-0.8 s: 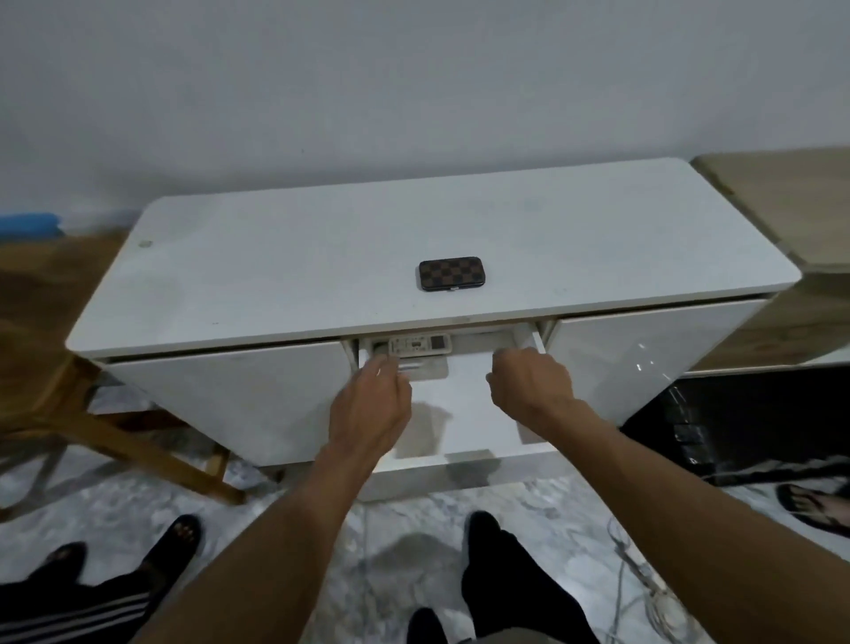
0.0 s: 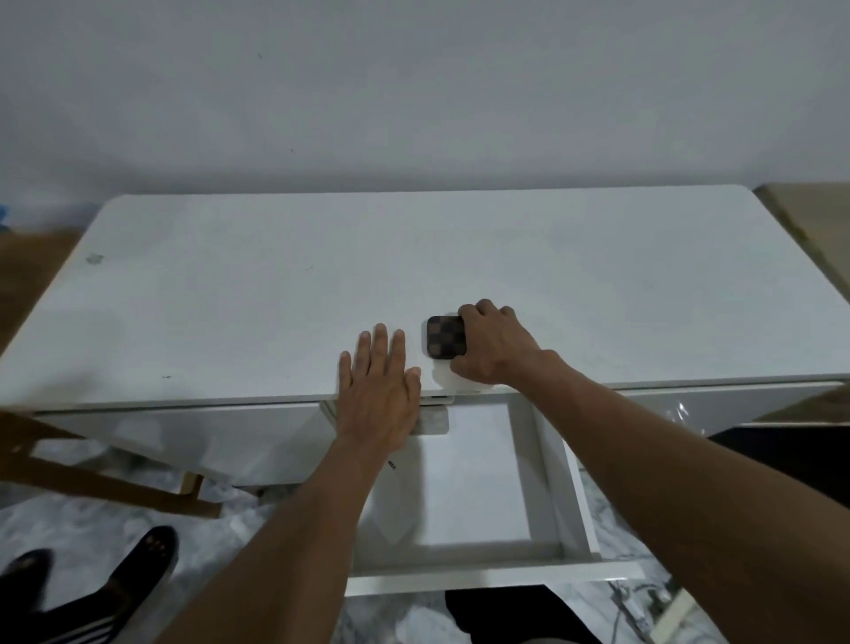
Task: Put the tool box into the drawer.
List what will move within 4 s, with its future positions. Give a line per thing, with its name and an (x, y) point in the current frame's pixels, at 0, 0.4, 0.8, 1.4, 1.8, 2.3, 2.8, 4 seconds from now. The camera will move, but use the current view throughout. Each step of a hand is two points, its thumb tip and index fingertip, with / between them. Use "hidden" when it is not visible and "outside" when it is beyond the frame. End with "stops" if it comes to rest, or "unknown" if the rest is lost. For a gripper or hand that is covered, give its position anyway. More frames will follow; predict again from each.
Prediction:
brown checkered tool case: (462, 336) (487, 425) (480, 481) (450, 454) (457, 477) (476, 555) (476, 555) hidden
white cabinet drawer: (465, 491) (465, 491) (465, 491) (465, 491) (465, 491) (466, 525) (464, 492) (454, 417)
left hand: (410, 367)/(395, 331) (415, 395)/(396, 352) (424, 402)/(394, 358) (425, 415)/(392, 362) (421, 424)/(395, 370) (433, 623)/(412, 545) (436, 612)/(403, 537) (427, 473)/(400, 411)
right hand: (458, 361)/(465, 325) (484, 441)/(492, 400) (473, 492)/(484, 447) (459, 479)/(458, 438) (469, 467)/(477, 429) (503, 595)/(508, 540) (508, 594)/(509, 512) (497, 462)/(495, 391)

